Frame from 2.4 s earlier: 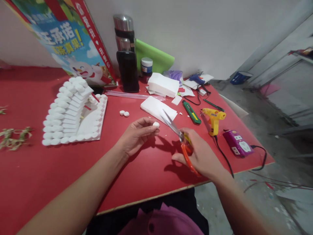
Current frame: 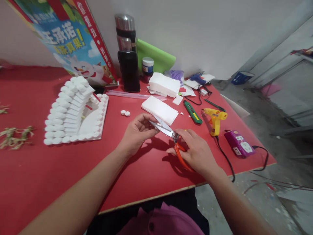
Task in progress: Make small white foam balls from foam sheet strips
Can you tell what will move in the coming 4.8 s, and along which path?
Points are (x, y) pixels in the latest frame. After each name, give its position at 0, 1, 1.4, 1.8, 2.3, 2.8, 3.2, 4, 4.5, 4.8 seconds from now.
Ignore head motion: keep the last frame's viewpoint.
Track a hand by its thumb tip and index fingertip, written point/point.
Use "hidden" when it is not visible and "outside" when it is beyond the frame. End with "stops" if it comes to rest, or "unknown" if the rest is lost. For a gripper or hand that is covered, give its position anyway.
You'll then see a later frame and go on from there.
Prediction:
scissors with red and yellow handles: (176, 138) (194, 127) (197, 125) stops
small white foam ball: (157, 127) (152, 125) (127, 113) (121, 117) stops
thin white foam sheet: (160, 110) (160, 110) (160, 110) (160, 110) (160, 110) (159, 108) (162, 109) (137, 113) (129, 112) (129, 112)
left hand: (161, 130)/(154, 123) (156, 127)/(152, 128) (129, 115)/(128, 116) (121, 118)/(120, 119) (130, 115)/(122, 114) (145, 119)/(142, 120) (164, 139)/(168, 126) (138, 109)/(133, 108) (130, 108)/(124, 106) (129, 107)/(123, 107)
right hand: (169, 146)/(174, 135) (194, 130)/(198, 127) (181, 116)/(185, 116) (164, 115)/(165, 113) (162, 118)/(164, 114) (166, 117)/(166, 119) (173, 106)/(173, 109) (159, 116)/(154, 117) (147, 151)/(156, 128) (147, 144)/(154, 125)

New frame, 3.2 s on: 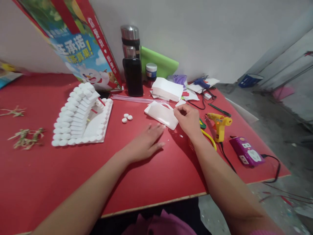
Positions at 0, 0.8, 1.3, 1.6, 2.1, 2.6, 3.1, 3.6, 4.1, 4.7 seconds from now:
thin white foam sheet: (162, 114) (138, 118) (130, 117) (130, 117) (136, 122) (157, 128) (160, 134) (164, 133) (164, 137) (165, 137)
left hand: (166, 144)/(170, 130) (139, 114)/(135, 112) (132, 112)/(126, 110) (131, 112)/(126, 111) (141, 117)/(139, 117) (155, 129)/(154, 121) (151, 123)/(150, 122) (145, 124)/(149, 122) (149, 119)/(151, 125) (154, 127)/(153, 127)
right hand: (176, 111)/(175, 113) (160, 120)/(155, 122) (148, 155)/(158, 132) (148, 148)/(156, 129) (173, 145)/(175, 137) (153, 122)/(159, 118) (160, 128)/(155, 119) (162, 126)/(158, 123) (162, 130)/(156, 130) (157, 132)/(154, 128)

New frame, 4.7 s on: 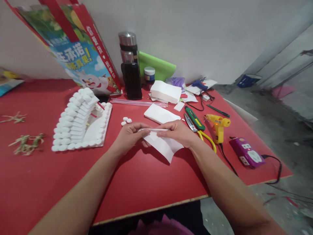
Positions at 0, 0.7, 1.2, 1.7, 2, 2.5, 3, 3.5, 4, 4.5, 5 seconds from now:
thin white foam sheet: (163, 142) (164, 139) (165, 137) (165, 145) (165, 143) (161, 130) (169, 154) (172, 151) (176, 152) stops
left hand: (152, 131)/(152, 131) (151, 131)/(152, 130) (150, 133)/(150, 132) (155, 136)/(154, 137) (151, 133)/(152, 130) (147, 131)/(146, 129) (153, 141)/(153, 143) (153, 138)/(151, 136) (150, 133)/(153, 138) (156, 137)/(152, 137) (153, 138)/(152, 140)
right hand: (156, 135)/(153, 132) (163, 134)/(158, 131) (174, 123)/(174, 124) (156, 139)/(156, 141) (157, 134)/(150, 135) (175, 127)/(167, 127) (146, 146)/(147, 148) (149, 138)/(157, 143) (154, 136)/(156, 140) (156, 137)/(158, 140) (154, 137)/(160, 140)

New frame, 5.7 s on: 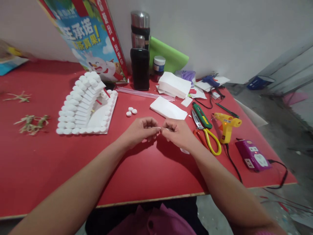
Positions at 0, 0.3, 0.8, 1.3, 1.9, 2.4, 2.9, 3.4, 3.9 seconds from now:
thin white foam sheet: (183, 149) (182, 150) (177, 147) (171, 147) (175, 143) (174, 144) (175, 146) (176, 147) (169, 144)
left hand: (163, 130)/(158, 130) (161, 130)/(157, 131) (155, 125)/(155, 128) (156, 124)/(157, 128) (161, 126)/(166, 125) (162, 120)/(161, 122) (158, 122)/(158, 124) stops
right hand: (163, 131)/(164, 135) (162, 130)/(166, 135) (158, 126)/(162, 128) (157, 126)/(161, 129) (161, 120)/(165, 124) (160, 121)/(161, 125) (158, 121)/(162, 125) (159, 122)/(163, 127) (158, 120)/(157, 124)

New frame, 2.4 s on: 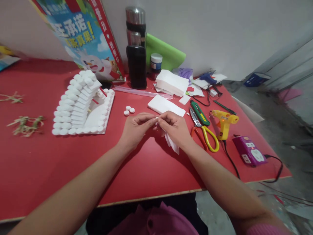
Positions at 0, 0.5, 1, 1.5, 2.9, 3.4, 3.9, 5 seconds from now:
left hand: (159, 119)/(158, 121) (156, 121)/(156, 123) (157, 121)/(155, 123) (157, 121)/(155, 122) (159, 122)/(157, 124) (154, 121)/(154, 126) (157, 123)/(161, 123) (158, 121)/(157, 123)

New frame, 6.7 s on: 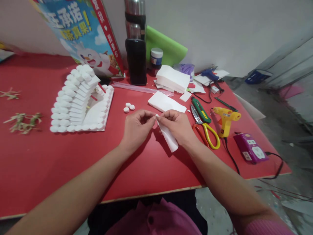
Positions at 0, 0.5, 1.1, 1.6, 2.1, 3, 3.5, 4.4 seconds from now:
thin white foam sheet: (168, 136) (166, 137) (172, 136) (169, 130) (171, 136) (170, 134) (171, 135) (173, 132)
left hand: (157, 117)/(156, 119) (156, 118)/(160, 120) (161, 120)/(159, 121) (156, 116)/(155, 115) (160, 118)/(158, 119) (159, 118)/(161, 119) (160, 120)/(155, 119) (163, 121)/(162, 118)
right hand: (155, 119)/(160, 120) (156, 115)/(159, 118) (160, 118)/(162, 122) (168, 106)/(165, 114) (161, 116)/(156, 118) (158, 117)/(163, 122) (158, 118)/(162, 123) (161, 119)/(163, 123)

